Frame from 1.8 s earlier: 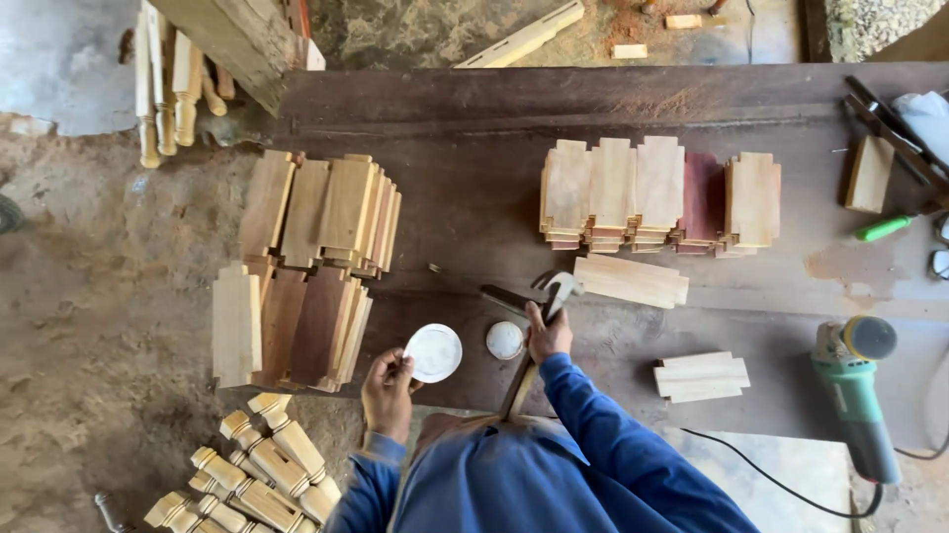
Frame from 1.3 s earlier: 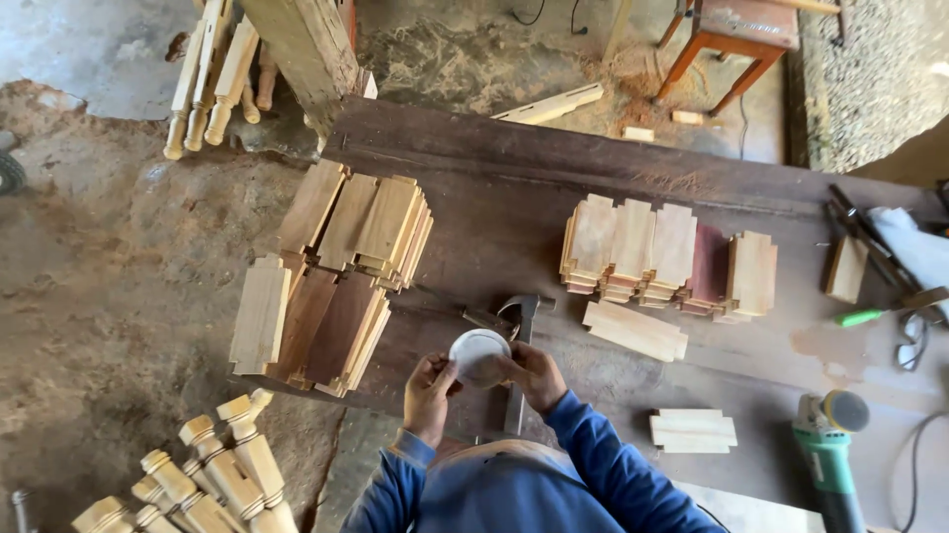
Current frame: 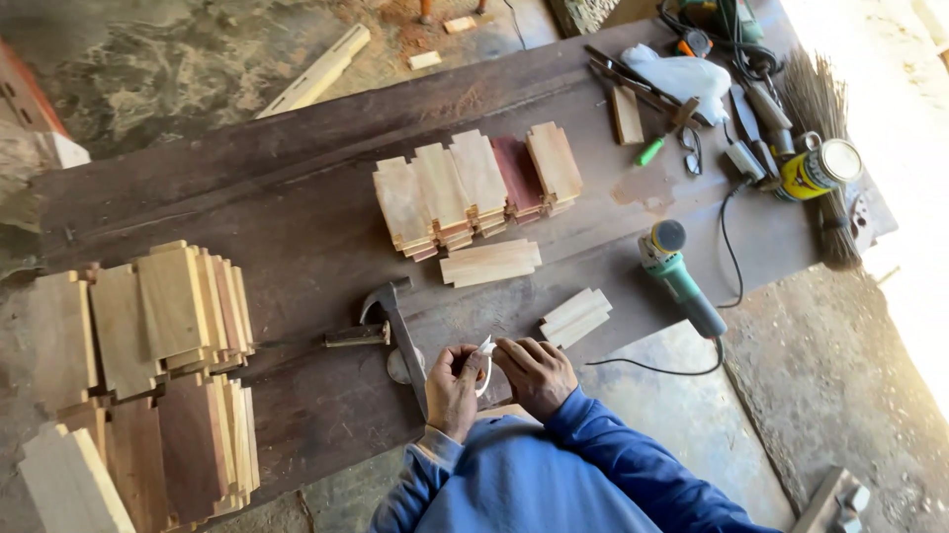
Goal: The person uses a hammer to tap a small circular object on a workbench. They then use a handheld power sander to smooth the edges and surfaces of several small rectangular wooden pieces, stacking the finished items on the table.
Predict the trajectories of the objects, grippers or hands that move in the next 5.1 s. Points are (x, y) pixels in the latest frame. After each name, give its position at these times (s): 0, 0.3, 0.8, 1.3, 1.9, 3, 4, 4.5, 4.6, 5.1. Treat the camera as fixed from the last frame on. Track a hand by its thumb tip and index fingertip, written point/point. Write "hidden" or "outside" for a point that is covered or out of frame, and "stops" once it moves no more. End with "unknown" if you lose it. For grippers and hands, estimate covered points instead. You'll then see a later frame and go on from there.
round sandpaper disc with white back: (486, 363) (495, 359) (587, 321) (615, 293) (623, 265) hidden hidden hidden hidden hidden
white sandpaper ring offcut: (483, 376) (494, 375) (330, 363) (355, 356) stops
green handheld power sander: (679, 278) (679, 278) (679, 278) (679, 278) (686, 294) (647, 301) (664, 300) (748, 305) (751, 304) (728, 301)
left hand: (477, 350)/(477, 353) (486, 348)/(487, 350) (339, 348)/(317, 348) (604, 291)/(604, 288) (672, 292)/(652, 292) (669, 295)/(643, 297) (626, 307)/(617, 304) (710, 263)/(710, 270) (716, 264)/(712, 265) (676, 274)/(675, 269)
right hand: (506, 372)/(495, 350) (518, 374)/(505, 348) (606, 327)/(602, 323) (672, 278)/(711, 241) (707, 294)/(677, 294) (659, 318)/(649, 296) (683, 315)/(673, 289) (778, 328)/(758, 298) stops

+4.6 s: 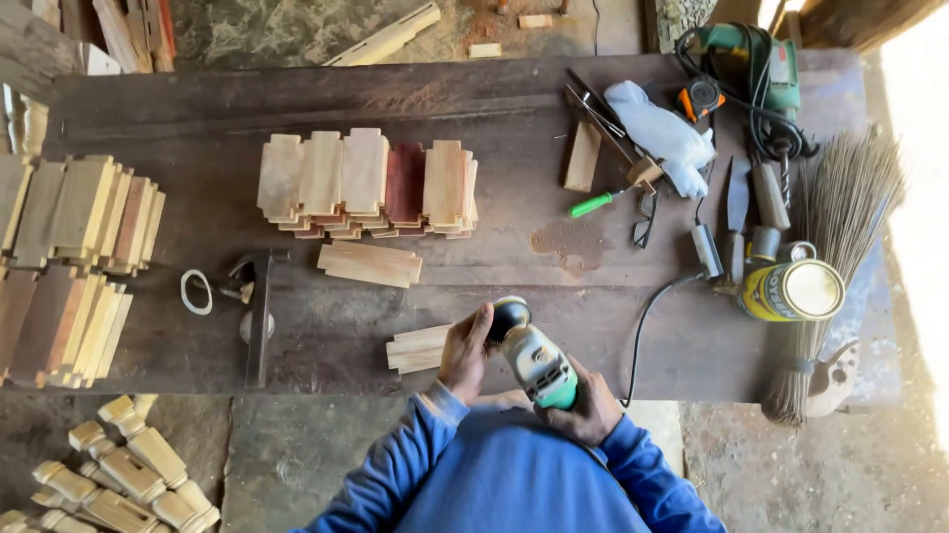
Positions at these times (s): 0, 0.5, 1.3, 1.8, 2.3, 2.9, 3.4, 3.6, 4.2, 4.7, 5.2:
green handheld power sander: (546, 375) (524, 354) (484, 393) (502, 389) (564, 346) (533, 348) (505, 398) (487, 392) (522, 383) (497, 375) (488, 360)
pale notched wooden piece: (423, 349) (423, 349) (423, 349) (423, 349) (423, 349) (423, 349) (423, 349) (423, 349) (463, 327) (447, 323) (424, 320)
left hand: (486, 306)/(511, 312) (460, 304)/(480, 303) (415, 311)/(457, 290) (445, 335)/(483, 329) (543, 364)/(563, 345) (494, 351)/(530, 369) (395, 369)/(388, 345) (397, 349)/(387, 305) (406, 341)/(405, 309) (406, 341)/(405, 310) (402, 341)/(398, 305)
right hand: (544, 410)/(540, 373) (500, 404)/(507, 366) (498, 436)/(505, 375) (528, 429)/(534, 363) (564, 381)/(562, 326) (499, 424)/(510, 389) (436, 401)/(462, 384) (424, 391)/(455, 377) (454, 375)/(478, 372) (433, 369)/(456, 362) (423, 355)/(449, 349)

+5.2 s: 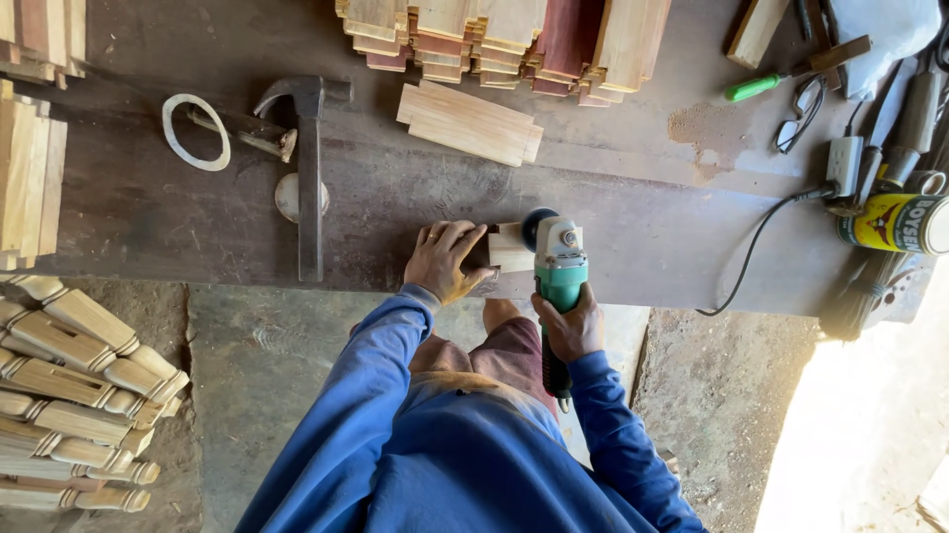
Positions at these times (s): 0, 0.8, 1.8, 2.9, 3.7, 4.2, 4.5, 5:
green handheld power sander: (560, 284) (602, 319) (595, 337) (616, 326) (584, 292) (641, 293) (669, 321) (712, 349)
pale notched wooden piece: (516, 247) (646, 306) (594, 248) (578, 249) (568, 242) (589, 198) (589, 198) (685, 98)
left hand: (491, 273)/(483, 227) (418, 274)/(413, 258) (529, 264)/(540, 226) (529, 266)/(532, 230) (526, 261)/(528, 222) (518, 245)/(517, 239) (520, 232)/(525, 221) (652, 128)/(650, 78)
right hand: (537, 297)/(559, 287) (575, 336)/(589, 321) (574, 352)/(592, 335) (591, 333)/(604, 328) (561, 305)/(583, 298) (616, 297)/(631, 295) (641, 324)/(657, 321) (683, 351)/(689, 348)

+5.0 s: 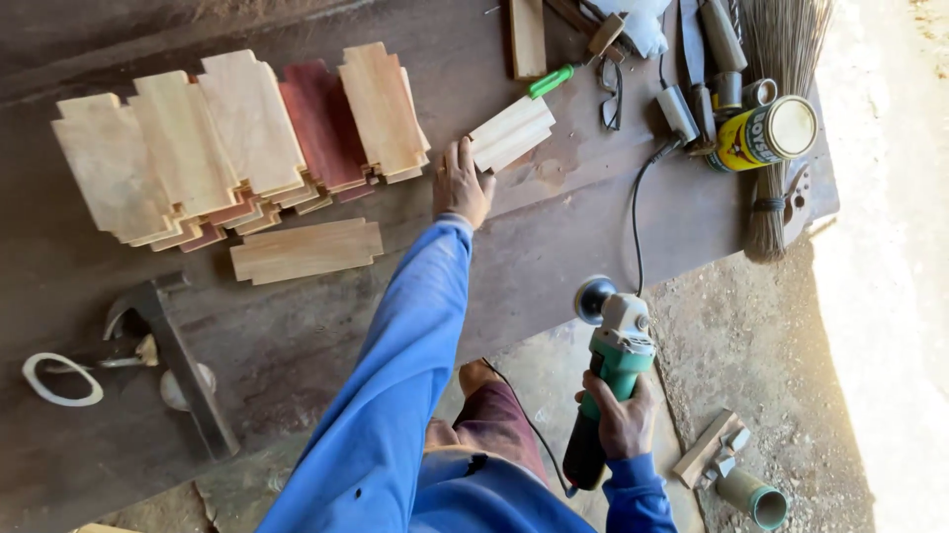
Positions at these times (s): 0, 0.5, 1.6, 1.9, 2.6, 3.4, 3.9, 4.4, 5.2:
green handheld power sander: (618, 364) (547, 354) (522, 351) (501, 356) (545, 318) (549, 313) (476, 313) (585, 323) (516, 378)
pale notched wooden piece: (510, 135) (468, 259) (468, 270) (468, 269) (465, 277) (449, 282) (437, 292) (444, 296) (459, 317)
left hand: (492, 173)/(465, 134) (444, 302)/(422, 269) (430, 294)/(425, 290) (430, 296)/(425, 292) (427, 299)/(423, 294) (412, 309)/(407, 305) (410, 308)/(406, 304) (443, 365)/(442, 362) (426, 344)/(418, 301)
right hand: (590, 378)/(600, 369) (527, 375)/(537, 360) (500, 370)/(517, 359) (482, 379)/(501, 357) (522, 336)/(538, 322) (525, 328)/(540, 319) (461, 335)/(482, 314) (560, 336)/(574, 329) (498, 400)/(513, 383)

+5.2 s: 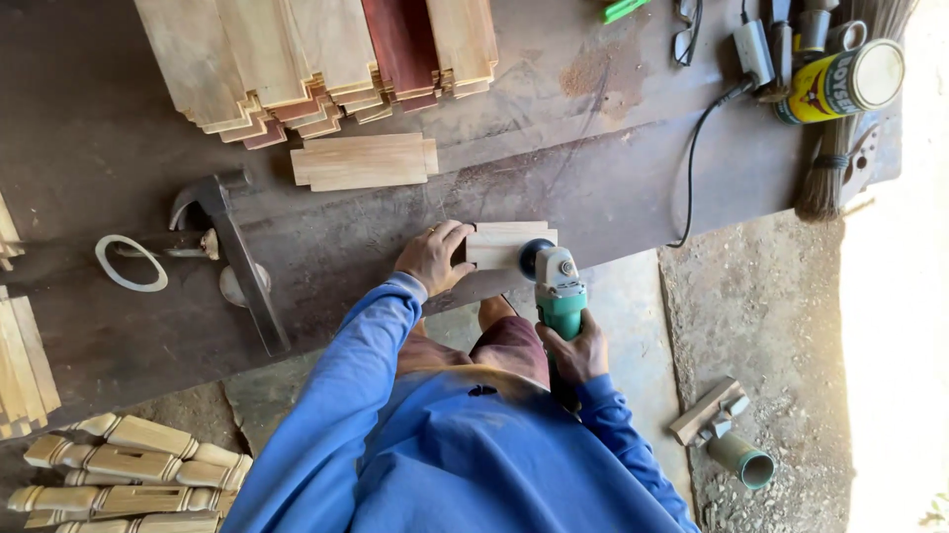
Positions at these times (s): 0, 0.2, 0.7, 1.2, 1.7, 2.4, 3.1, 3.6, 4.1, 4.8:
green handheld power sander: (560, 308) (548, 309) (591, 301) (573, 296) (664, 328) (701, 304) (718, 290) (722, 290) (635, 296) (558, 328)
pale notched wooden piece: (509, 246) (511, 242) (512, 240) (509, 237) (510, 229) (407, 53) (414, 102) stops
orange-brown notched wooden piece: (463, 38) (463, 38) (463, 38) (463, 38) (463, 38) (463, 38) (467, 49) (520, 42) (508, 257) (506, 246)
left hand: (474, 269)/(470, 226) (473, 269)/(470, 230) (471, 265)/(469, 226) (475, 269)/(466, 230) (506, 260)/(490, 211) (430, 123)/(387, 44) (480, 124)/(449, 53) (525, 88)/(480, 33) (489, 294)/(479, 241) (473, 282)/(466, 248)
right hand: (541, 327)/(557, 314) (530, 328)/(550, 311) (568, 313)/(584, 307) (553, 314)/(572, 302) (637, 341)/(650, 330) (671, 316)/(684, 307) (688, 303)/(699, 295) (691, 303)/(702, 288) (619, 317)/(630, 307) (539, 346)/(554, 328)

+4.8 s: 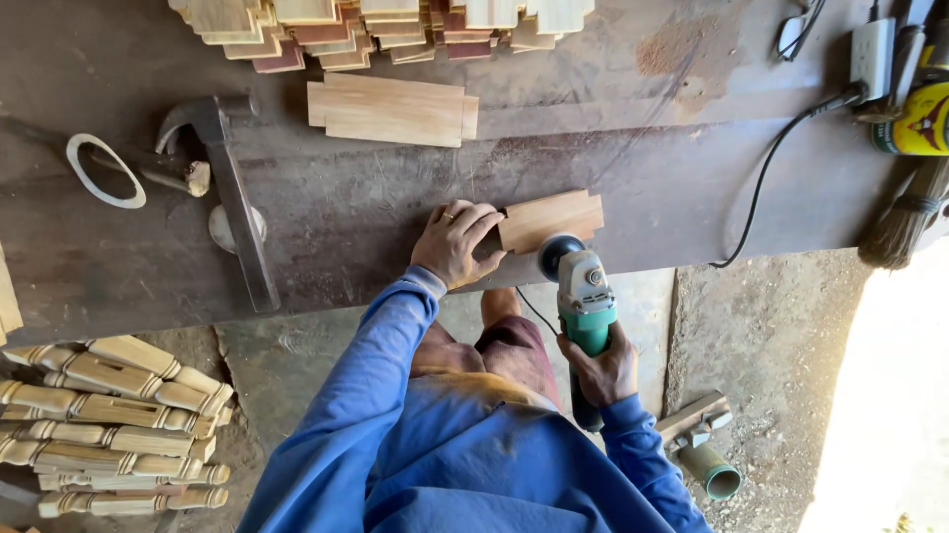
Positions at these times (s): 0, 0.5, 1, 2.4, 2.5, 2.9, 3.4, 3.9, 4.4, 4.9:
green handheld power sander: (587, 321) (593, 301) (596, 300) (589, 282) (605, 276) (588, 278) (658, 291) (649, 330) (585, 301) (624, 292)
left hand: (500, 253)/(499, 214) (500, 250)/(499, 211) (500, 250)/(498, 213) (499, 250)/(493, 209) (499, 251)/(493, 209) (499, 251)/(492, 209) (507, 258)/(485, 226) (518, 250)/(539, 192) (497, 246)/(491, 208) (494, 245)/(490, 207)
right hand: (563, 338)/(581, 320) (567, 316)/(590, 303) (573, 317)/(590, 304) (564, 298)/(584, 285) (576, 293)/(593, 286) (565, 293)/(582, 284) (626, 300)/(645, 295) (621, 336)/(634, 328) (563, 315)/(583, 294) (593, 306)/(612, 296)

